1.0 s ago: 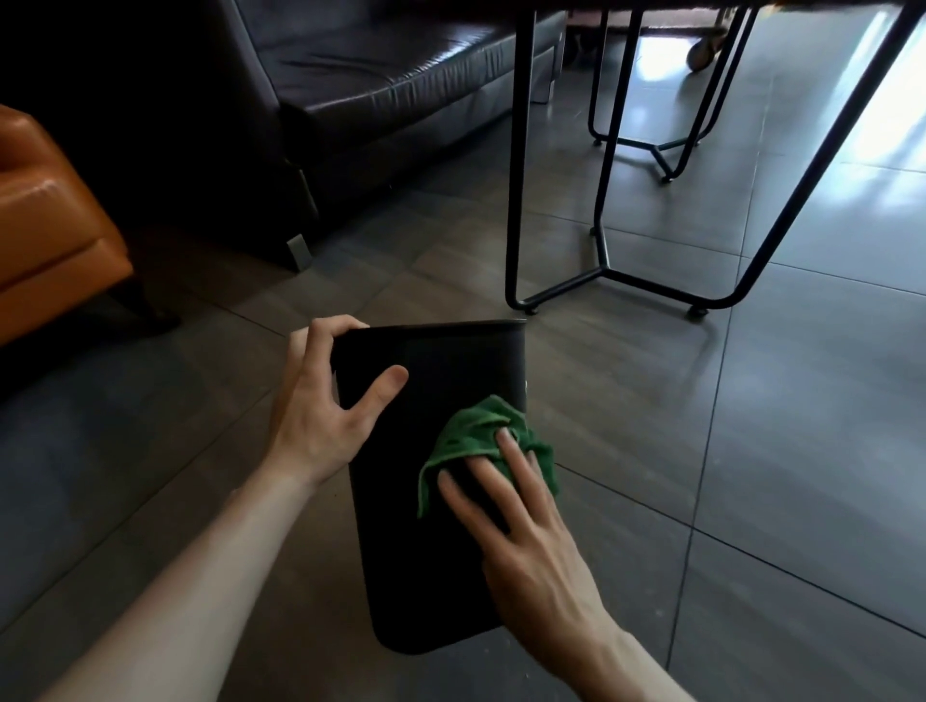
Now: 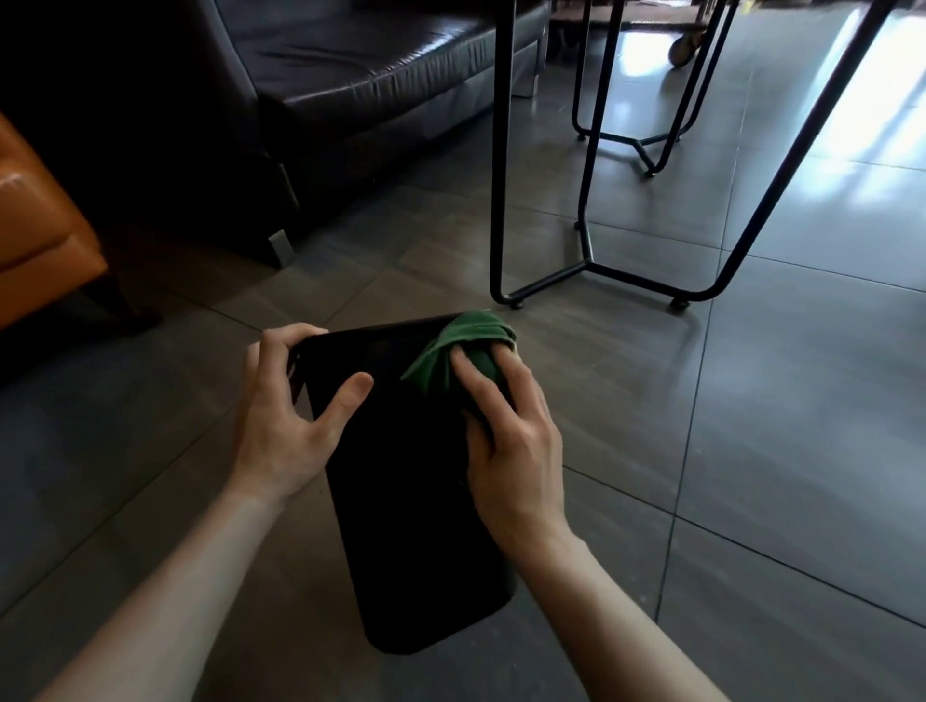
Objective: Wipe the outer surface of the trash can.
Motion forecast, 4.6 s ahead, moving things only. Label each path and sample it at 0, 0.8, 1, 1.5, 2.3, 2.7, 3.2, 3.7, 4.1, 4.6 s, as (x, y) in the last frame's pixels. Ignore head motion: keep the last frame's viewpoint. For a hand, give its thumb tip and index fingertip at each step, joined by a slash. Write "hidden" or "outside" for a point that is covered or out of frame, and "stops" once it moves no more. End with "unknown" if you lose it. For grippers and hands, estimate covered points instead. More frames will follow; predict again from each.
black plastic trash can: (408, 485) (393, 492) (387, 497) (387, 504) (349, 498) (360, 495) (363, 499) (366, 517) (366, 510) (374, 501)
green cleaning rag: (463, 359) (481, 504) (458, 445) (490, 529) (410, 449) (474, 566) (468, 546) (481, 561) (481, 441) (492, 477)
left hand: (368, 381)/(326, 335) (337, 399)/(294, 352) (331, 406)/(291, 358) (324, 417)/(287, 370) (290, 426)/(264, 377) (276, 429)/(255, 379) (270, 445)/(255, 393) (268, 461)/(255, 405) (283, 447)/(262, 397) (299, 431)/(267, 387)
right hand: (474, 409)/(459, 356) (475, 557)/(475, 507) (461, 497)/(456, 447) (473, 574)/(481, 521) (402, 520)/(384, 464) (456, 633)/(462, 565) (448, 607)/(458, 542) (471, 596)/(470, 538) (460, 493)/(481, 419) (477, 524)/(485, 453)

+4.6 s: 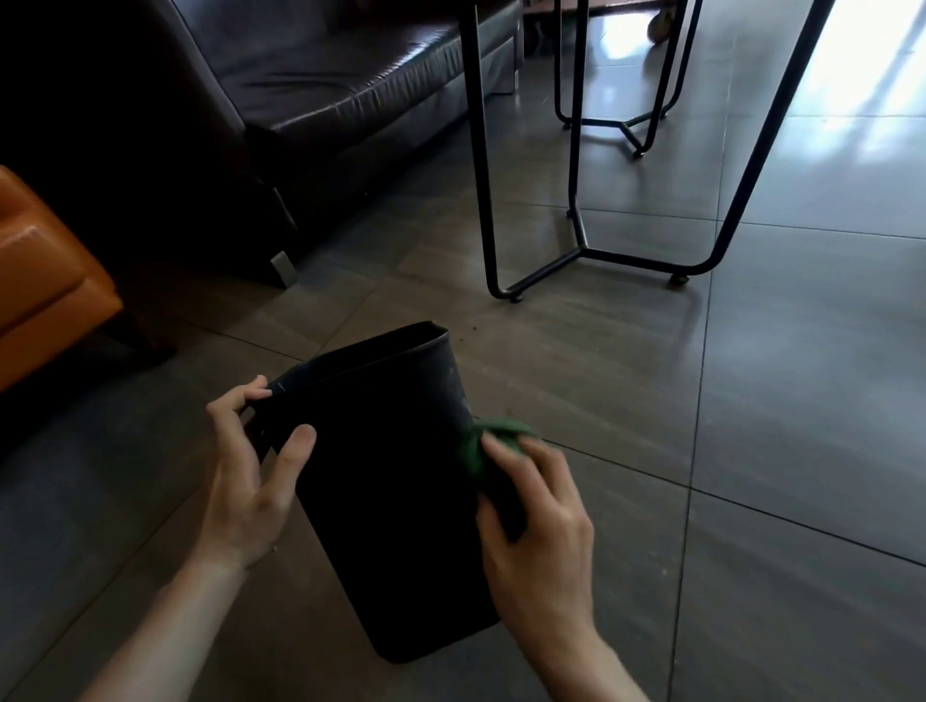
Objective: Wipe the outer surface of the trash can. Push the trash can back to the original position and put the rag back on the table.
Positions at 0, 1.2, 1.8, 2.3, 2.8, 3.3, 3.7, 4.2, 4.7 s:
black plastic trash can: (383, 492) (476, 488) (509, 490) (502, 484) (540, 412) (544, 389) (535, 377) stops
green cleaning rag: (493, 460) (676, 499) (672, 404) (673, 471) (682, 372) (686, 308) outside hidden outside
left hand: (307, 433)/(274, 395) (619, 568)/(603, 524) (418, 460)/(364, 407) (397, 440)/(370, 400) (442, 347)/(418, 324) (441, 326)/(408, 297) outside unknown
right hand: (485, 506)/(484, 438) (620, 426)/(642, 430) (651, 425)/(655, 367) (655, 446)/(629, 372) (668, 358)/(649, 305) (701, 396)/(653, 280) unknown

